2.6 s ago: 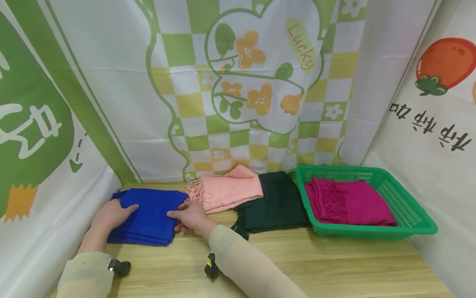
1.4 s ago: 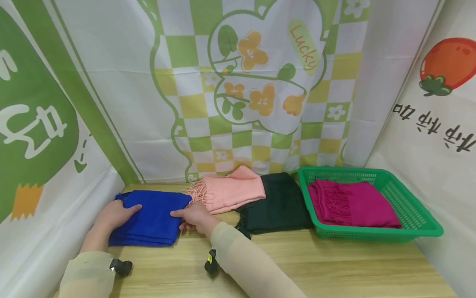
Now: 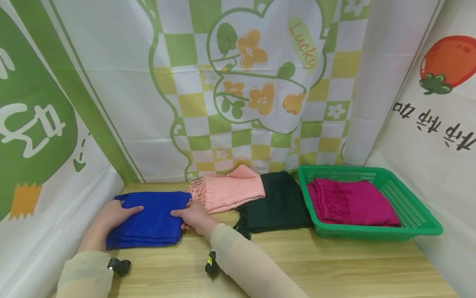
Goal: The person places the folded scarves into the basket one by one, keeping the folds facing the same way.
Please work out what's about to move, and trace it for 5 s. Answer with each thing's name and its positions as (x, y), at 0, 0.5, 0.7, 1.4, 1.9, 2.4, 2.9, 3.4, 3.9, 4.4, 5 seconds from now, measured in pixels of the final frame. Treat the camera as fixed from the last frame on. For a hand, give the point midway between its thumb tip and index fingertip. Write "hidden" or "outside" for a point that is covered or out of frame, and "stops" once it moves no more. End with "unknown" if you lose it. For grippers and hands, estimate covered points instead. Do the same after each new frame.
folded blue scarf: (148, 219) (148, 220) (148, 220) (148, 220) (149, 218) (151, 216) (155, 215) (159, 213) (164, 211) (169, 211) (177, 209)
left hand: (128, 206) (128, 206) (128, 207) (127, 205) (130, 204) (133, 205) (135, 203) (139, 202) (143, 201) (148, 201) (156, 200)
right hand: (175, 207) (175, 205) (175, 205) (175, 205) (177, 203) (177, 202) (181, 201) (185, 197) (188, 201) (192, 202) (201, 200)

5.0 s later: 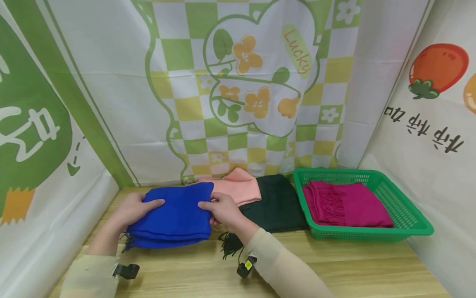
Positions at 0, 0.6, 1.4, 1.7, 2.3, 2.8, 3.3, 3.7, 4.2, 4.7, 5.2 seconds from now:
folded blue scarf: (173, 213) (180, 211) (194, 209) (200, 209) (210, 208) (220, 205) (231, 203) (241, 201) (255, 200) (270, 199) (285, 198)
left hand: (152, 203) (160, 201) (169, 201) (174, 201) (185, 200) (191, 197) (204, 194) (216, 187) (225, 192) (241, 185) (248, 186)
right hand: (198, 203) (203, 200) (214, 196) (220, 196) (229, 192) (238, 189) (249, 187) (258, 186) (274, 181) (289, 180) (303, 179)

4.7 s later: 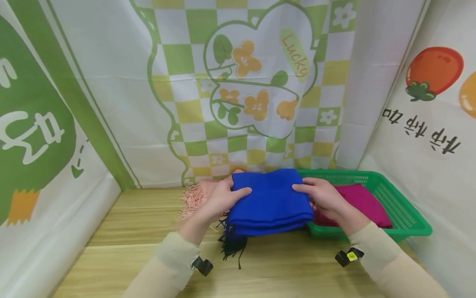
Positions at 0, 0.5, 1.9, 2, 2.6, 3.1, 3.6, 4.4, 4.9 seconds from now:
folded blue scarf: (269, 199) (284, 197) (328, 193) (330, 194) (338, 193) (346, 194) (349, 195) (350, 196) (351, 199)
left hand: (241, 186) (248, 187) (288, 188) (292, 188) (301, 182) (309, 189) (312, 188) (316, 194) (317, 198)
right hand: (289, 181) (302, 181) (343, 178) (345, 177) (352, 178) (361, 179) (364, 182) (365, 186) (363, 191)

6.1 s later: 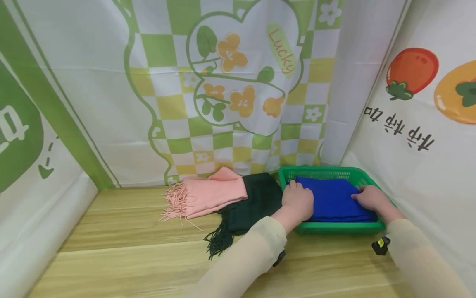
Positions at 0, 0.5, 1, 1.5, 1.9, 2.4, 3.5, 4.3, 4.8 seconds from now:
left hand: (299, 196) (288, 183) (250, 175) (225, 176) (204, 177) (187, 179) (180, 187) (184, 188) (187, 187)
right hand: (347, 191) (336, 179) (302, 168) (280, 168) (262, 169) (248, 173) (232, 185) (230, 188) (231, 190)

